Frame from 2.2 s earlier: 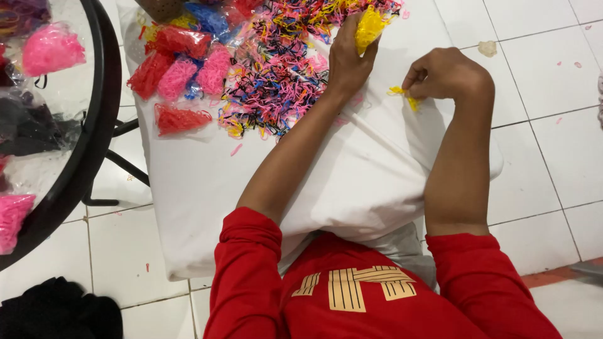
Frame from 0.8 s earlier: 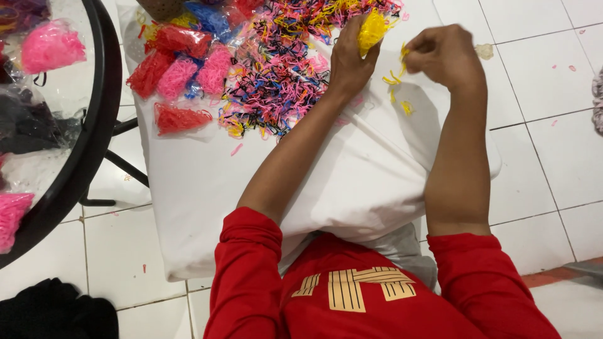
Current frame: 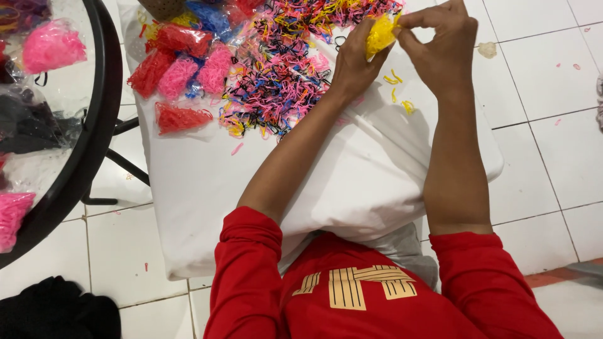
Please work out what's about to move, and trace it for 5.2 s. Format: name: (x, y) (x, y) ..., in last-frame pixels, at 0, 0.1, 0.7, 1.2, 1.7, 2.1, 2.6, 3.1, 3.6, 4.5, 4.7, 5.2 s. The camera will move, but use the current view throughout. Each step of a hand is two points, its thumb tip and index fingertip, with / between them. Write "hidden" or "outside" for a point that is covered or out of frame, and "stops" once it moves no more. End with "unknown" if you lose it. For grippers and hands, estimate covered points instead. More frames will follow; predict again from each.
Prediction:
small bunch of yellow rubber bands: (399, 94) (399, 94) (399, 94) (399, 94) (401, 99) (402, 95) (403, 90) (404, 101) (409, 106) (405, 105) (398, 102) (393, 95)
right hand: (401, 28)/(398, 21) (396, 30)/(392, 22) (387, 35)/(383, 54) (404, 55)/(411, 61) (408, 91)/(394, 95) (394, 105)/(404, 93) (417, 72)/(405, 78) (415, 94)/(416, 99) (431, 101)/(428, 111) (418, 113)/(418, 106) (397, 93)/(401, 88) (408, 98)/(392, 89)

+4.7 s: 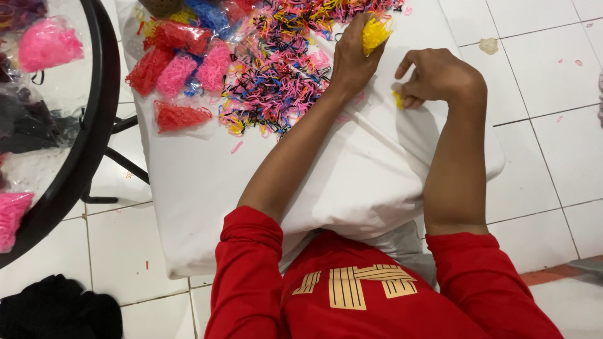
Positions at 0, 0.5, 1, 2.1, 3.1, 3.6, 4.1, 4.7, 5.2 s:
bag of yellow rubber bands: (375, 35) (376, 34) (377, 34) (383, 39) (378, 35) (382, 38) (377, 38) (377, 31) (374, 15)
small bunch of yellow rubber bands: (399, 99) (393, 91) (390, 88) (397, 31) hidden hidden hidden hidden hidden
left hand: (383, 39)/(375, 21) (383, 40)/(376, 20) (383, 41)/(376, 19) (384, 48)/(384, 23) (387, 39)/(378, 17) (388, 44)/(386, 24) (392, 41)/(382, 26) (388, 36)/(381, 38) (381, 13)/(376, 1)
right hand: (397, 90)/(401, 85) (409, 94)/(393, 86) (403, 88)/(403, 97) (400, 30)/(393, 21) (406, 91)/(412, 91) (407, 14)/(412, 18) (384, 38)/(379, 43) (380, 39)/(381, 35) (398, 8)/(410, 2)

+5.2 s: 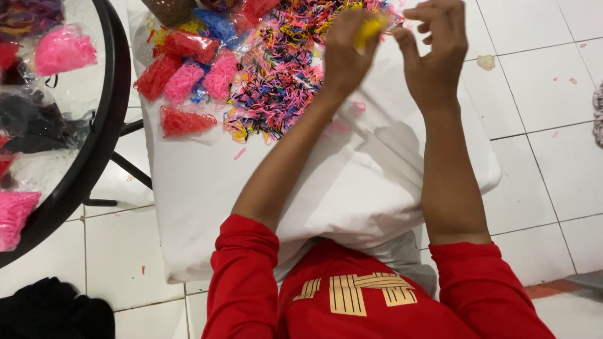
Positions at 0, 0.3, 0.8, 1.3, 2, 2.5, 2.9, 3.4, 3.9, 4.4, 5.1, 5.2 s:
bag of yellow rubber bands: (371, 28) (227, 7) (216, 17) (204, 27) stops
clear plastic bag: hidden hidden hidden (262, 33) (312, 11) (276, 11) (286, 13) (271, 21) stops
clump of mostly yellow mixed rubber bands: (349, 13) (349, 13) (349, 13) (349, 13) (341, 10) (307, 65) (307, 79) (307, 79) hidden hidden hidden hidden
left hand: (380, 27)/(374, 16) outside (228, 19)/(204, 23) (257, 13)/(254, 20) (313, 29)/outside (260, 3)/(281, 2) (286, 6)/(294, 6) (324, 58)/(319, 52) (336, 66)/(330, 48) (329, 51)/(328, 46) (327, 52)/(327, 51) (328, 51)/(326, 52)
right hand: (395, 23)/(406, 18) (395, 23)/(398, 25) (383, 32)/(387, 35) (411, 24)/(413, 30) (324, 9)/outside (301, 44)/(295, 27) (331, 57)/(332, 54) (327, 55)/(326, 56) (341, 50)/(342, 54) (345, 43)/(347, 52) (369, 95)/(371, 87) (359, 117)/(356, 96)

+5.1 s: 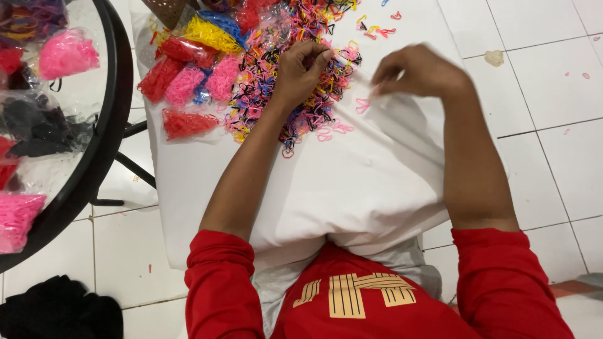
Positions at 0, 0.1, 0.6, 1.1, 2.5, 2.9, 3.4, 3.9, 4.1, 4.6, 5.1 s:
small bunch of pink rubber bands: (363, 105) (363, 105) (384, 77) (407, 84) stops
left hand: (331, 53)/(331, 52) (332, 52)/(330, 53) (331, 52)/(328, 59) (333, 56)/(328, 58) (316, 60)/(324, 42) (314, 60)/(322, 39) (311, 56)/(319, 49) (320, 61)/(329, 56) (324, 56)/(327, 48) (326, 56)/(322, 51) (328, 58)/(327, 53)
right hand: (374, 96)/(377, 88) (365, 118)/(361, 97) (397, 75)/(398, 77) (404, 62)/(423, 68) (351, 62)/(351, 63) (361, 54)/(362, 48) (350, 63)/(354, 58) (337, 62)/(334, 51) (338, 56)/(339, 47) (392, 56)/(392, 57) (338, 68)/(340, 44)

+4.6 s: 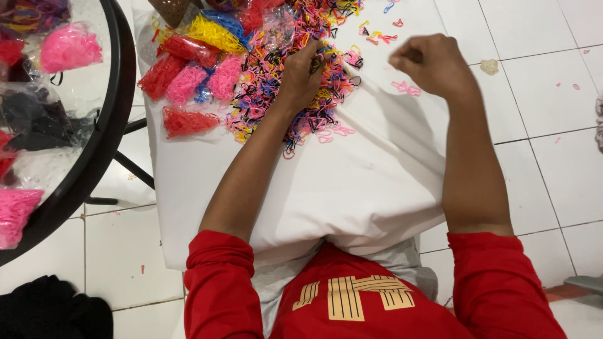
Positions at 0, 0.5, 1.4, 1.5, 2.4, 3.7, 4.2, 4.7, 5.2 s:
left hand: (329, 60)/(326, 54) (331, 62)/(330, 57) (337, 68)/(336, 60) (333, 61)/(335, 53) (335, 79)/(336, 64) (328, 76)/(335, 69) (317, 71)/(334, 54) (335, 64)/(337, 54) (325, 72)/(329, 25)
right hand: (394, 62)/(394, 62) (341, 72)/(344, 49) (349, 54)/(351, 59) (348, 54)/(353, 57) (384, 67)/(399, 72) (335, 72)/(338, 68) (351, 55)/(356, 61) (349, 61)/(354, 63) (357, 64)/(340, 59)

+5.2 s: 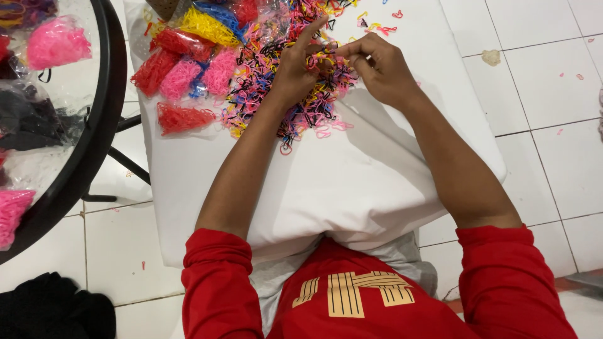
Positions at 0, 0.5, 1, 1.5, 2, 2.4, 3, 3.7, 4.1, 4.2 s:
red rubber band: hidden hidden hidden (418, 56) (409, 62) (406, 61) hidden hidden hidden hidden
left hand: (322, 66)/(326, 17) (325, 65)/(326, 15) (322, 64)/(335, 38) (320, 64)/(335, 43) (321, 64)/(335, 44) (320, 63)/(335, 44) (320, 64)/(333, 32) (320, 67)/(332, 21) stops
right hand: (355, 57)/(338, 53) (325, 63)/(329, 58) (365, 47)/(367, 47) (420, 54)/(424, 72) (413, 57)/(419, 67) (402, 63)/(417, 59) (356, 48)/(353, 42) (334, 62)/(332, 59) (321, 70)/(319, 67) (322, 70)/(320, 70)

